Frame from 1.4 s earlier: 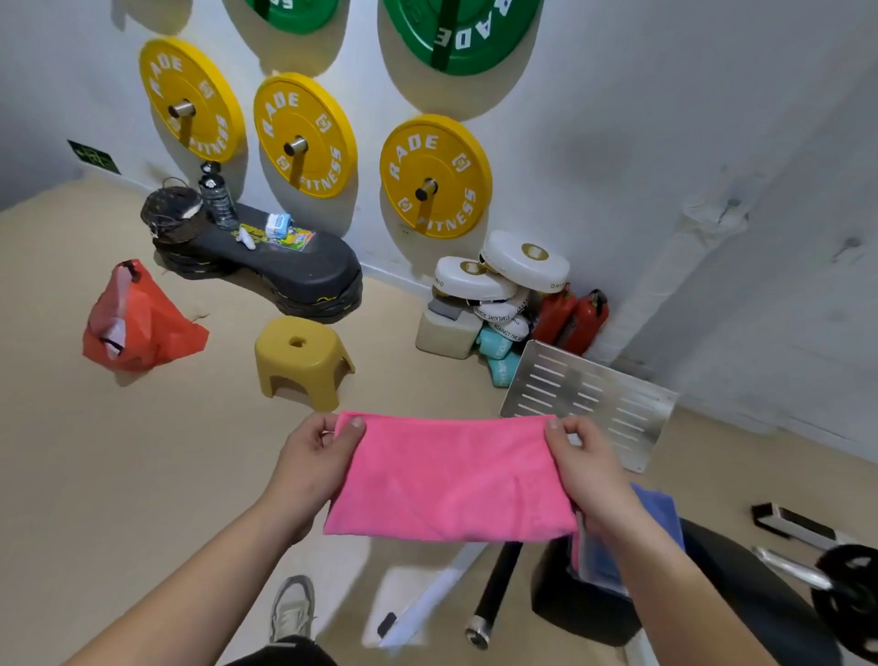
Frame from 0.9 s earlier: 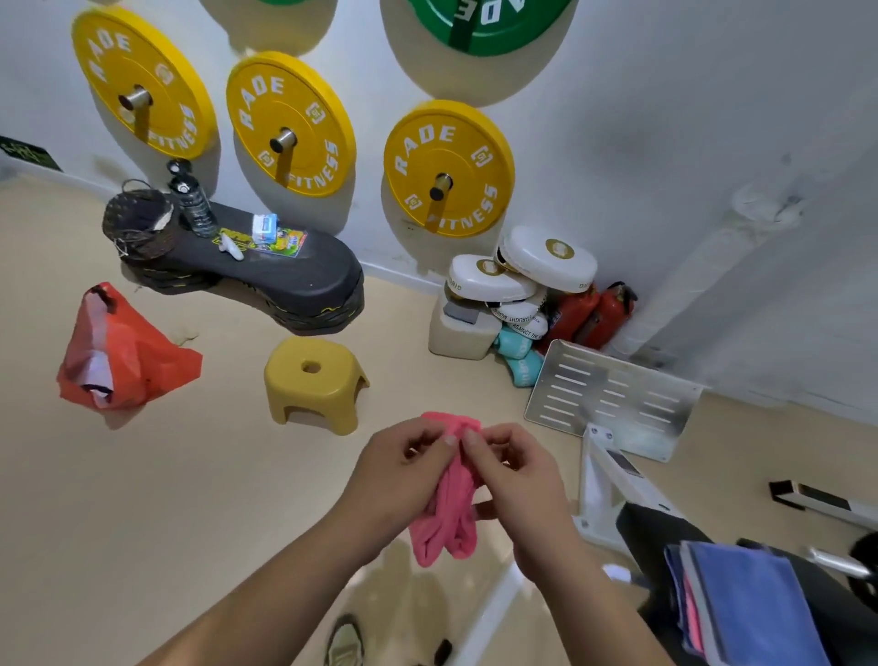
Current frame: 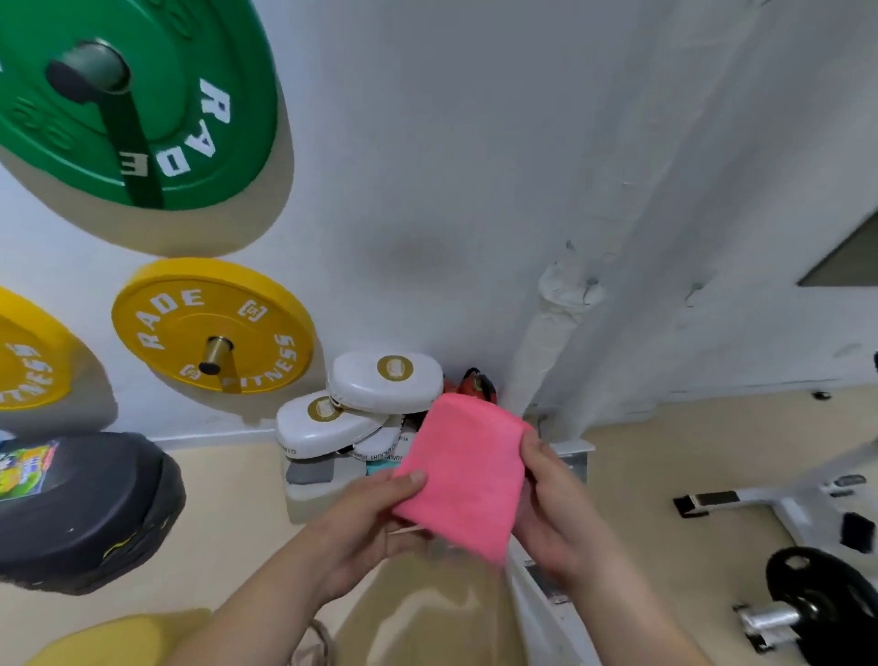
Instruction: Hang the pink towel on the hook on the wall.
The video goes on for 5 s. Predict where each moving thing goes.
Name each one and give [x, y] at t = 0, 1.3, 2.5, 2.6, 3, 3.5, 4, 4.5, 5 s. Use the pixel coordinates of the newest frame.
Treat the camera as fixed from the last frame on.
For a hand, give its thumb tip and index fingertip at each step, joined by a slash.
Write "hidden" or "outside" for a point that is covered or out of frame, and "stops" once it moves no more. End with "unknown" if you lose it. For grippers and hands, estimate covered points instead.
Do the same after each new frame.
pink towel: [464, 474] outside outside outside outside outside outside outside outside
left hand: [430, 483]/[437, 478] outside outside outside outside outside outside outside outside
right hand: [522, 432]/[494, 424] outside outside outside outside outside outside outside outside

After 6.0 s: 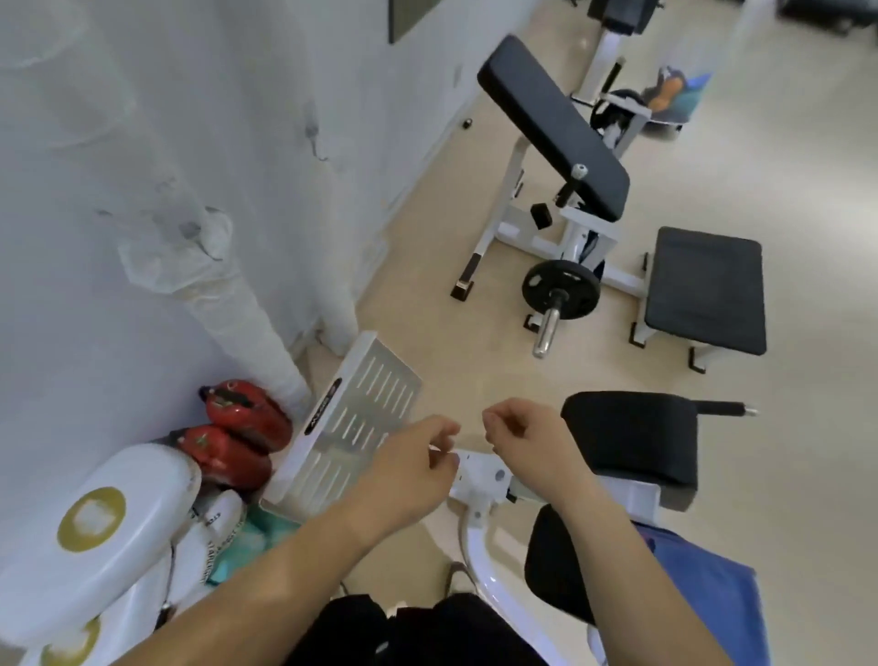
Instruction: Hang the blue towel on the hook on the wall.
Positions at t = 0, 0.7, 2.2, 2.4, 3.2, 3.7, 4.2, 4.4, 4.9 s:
blue towel: [707, 599] [755, 616] [725, 538] [536, 538] outside outside outside outside outside
left hand: [452, 454]/[459, 428] [687, 607]/[679, 600] [645, 506]/[635, 424] [493, 470]/[479, 467] outside unknown
right hand: [488, 417]/[481, 427] [748, 612]/[758, 592] [638, 502]/[650, 406] [503, 461]/[501, 390] outside outside outside outside outside

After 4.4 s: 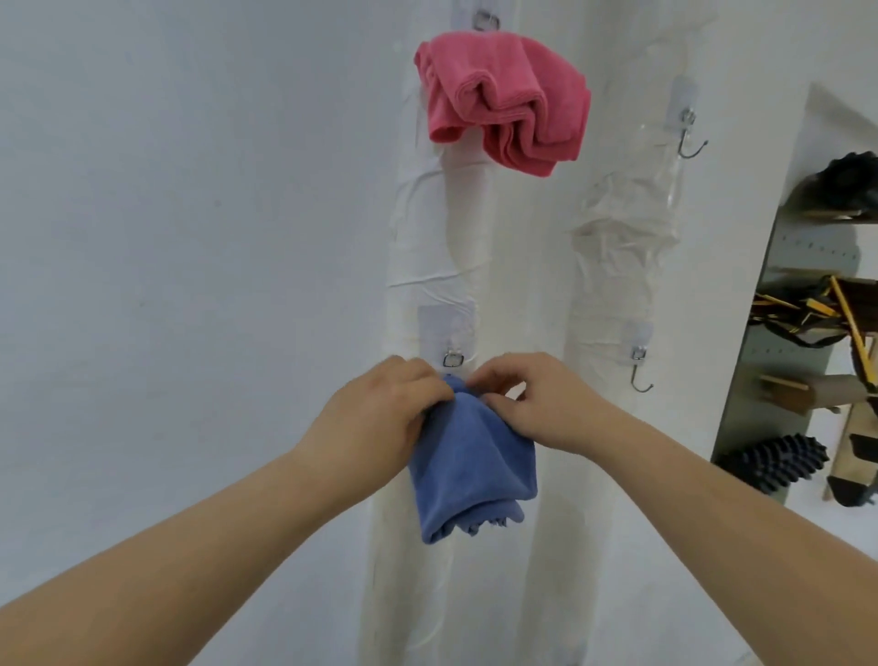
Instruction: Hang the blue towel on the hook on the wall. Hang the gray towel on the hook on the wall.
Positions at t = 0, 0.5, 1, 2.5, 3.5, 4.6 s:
blue towel: [472, 460] [462, 462] [468, 461] [440, 428] stops
left hand: [421, 407]/[442, 406] [441, 440]/[451, 407] [439, 442]/[448, 422] outside unknown
right hand: [485, 398]/[463, 390] [459, 435]/[447, 394] [477, 425]/[454, 401] outside unknown

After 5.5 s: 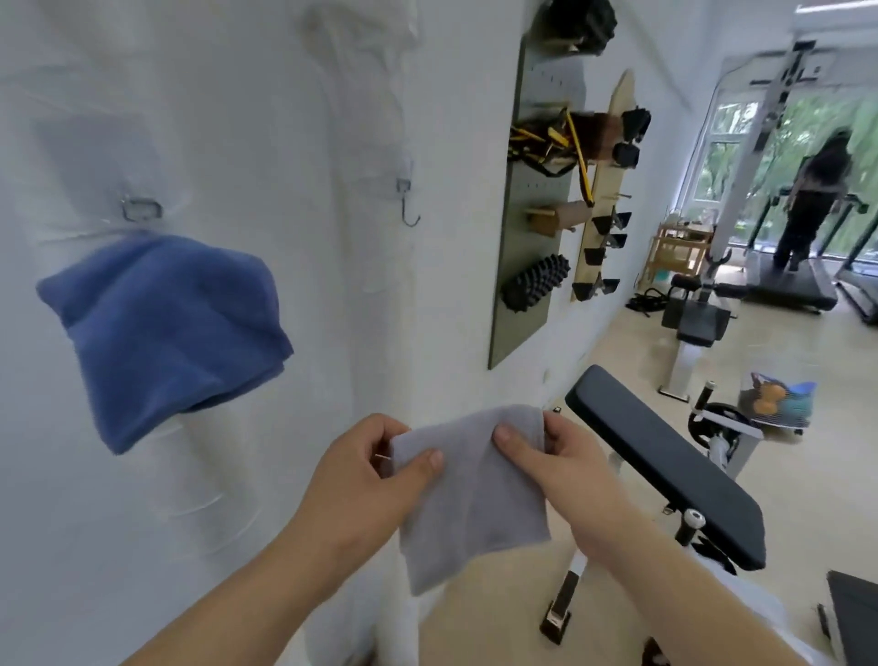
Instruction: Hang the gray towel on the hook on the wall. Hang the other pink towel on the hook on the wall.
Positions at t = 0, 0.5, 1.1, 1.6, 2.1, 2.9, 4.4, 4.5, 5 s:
gray towel: [471, 494] [470, 237] [426, 251] [441, 251] [436, 259] [439, 258] [425, 274] stops
left hand: [436, 452]/[418, 458] [425, 204]/[427, 181] [370, 227]/[389, 213] [419, 200]/[420, 207] [416, 244]/[413, 209] [422, 254]/[435, 217] outside/[440, 619] outside outside
right hand: [495, 429]/[502, 436] [468, 177]/[480, 199] [423, 218]/[442, 250] [434, 218]/[415, 197] [426, 228]/[408, 214] [427, 224]/[410, 221] [467, 616]/[452, 614] outside outside

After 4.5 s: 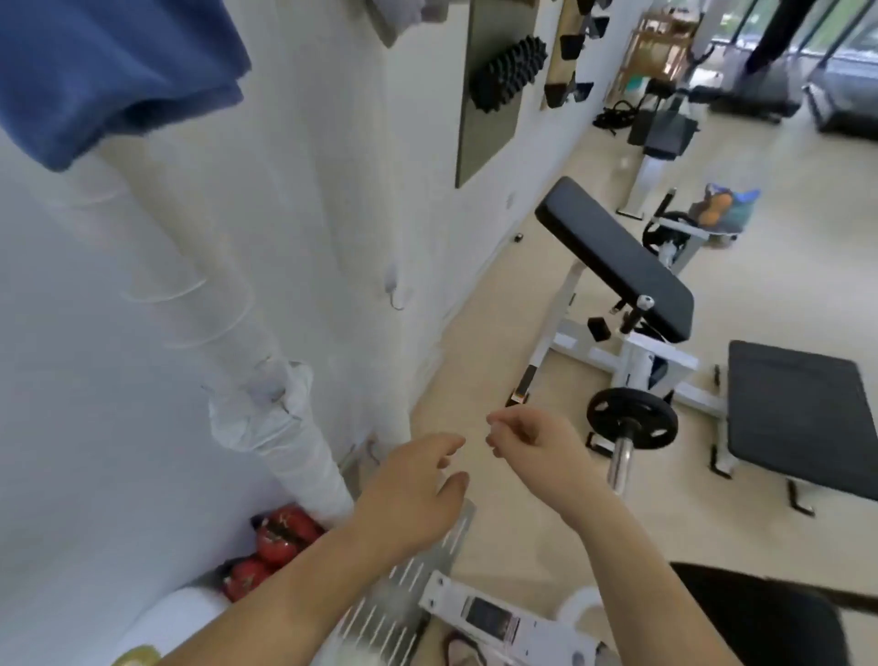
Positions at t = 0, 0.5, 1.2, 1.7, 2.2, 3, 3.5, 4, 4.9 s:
pink towel: hidden outside outside outside outside [358, 635] [312, 447] [311, 430] [315, 440]
left hand: [466, 471]/[465, 433] outside outside outside outside [329, 579]/[331, 572] [268, 442]/[273, 435] [260, 434]/[272, 433] [293, 438]/[298, 421]
right hand: [498, 427]/[486, 431] outside outside outside outside [391, 554]/[415, 512] [321, 401]/[334, 394] [310, 393]/[320, 394] [296, 423]/[312, 428]

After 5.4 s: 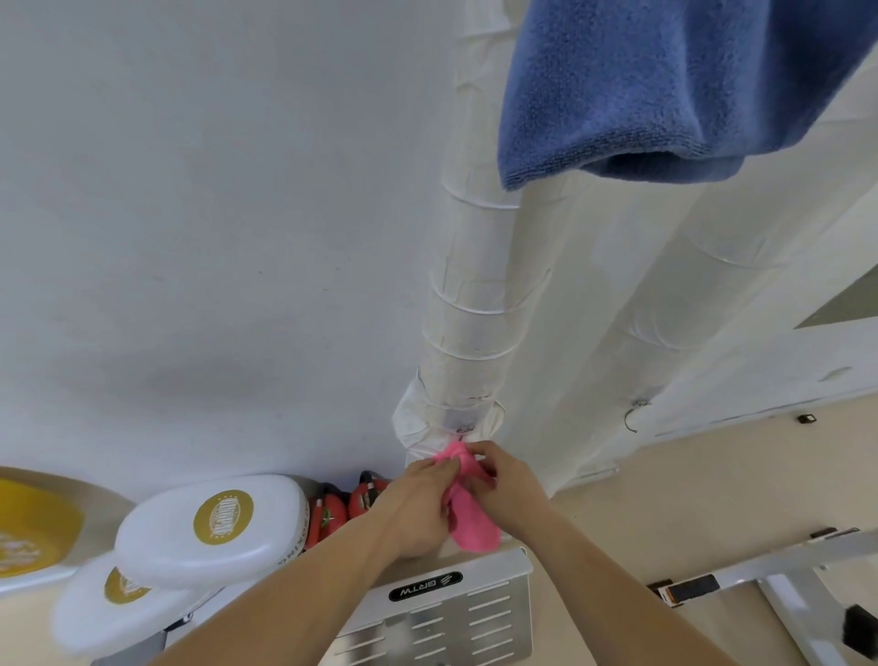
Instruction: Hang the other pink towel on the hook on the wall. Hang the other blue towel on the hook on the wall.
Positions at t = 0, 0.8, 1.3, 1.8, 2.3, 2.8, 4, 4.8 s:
pink towel: [468, 500] [468, 495] [463, 489] [454, 486] stops
left hand: [450, 488]/[465, 458] [460, 484]/[477, 463] [461, 496]/[472, 441] [419, 485]/[436, 464] [423, 513]/[443, 519] outside unknown
right hand: [467, 473]/[460, 450] [464, 474]/[457, 450] [471, 459]/[460, 459] [473, 482]/[463, 447] [503, 506]/[501, 485] outside unknown

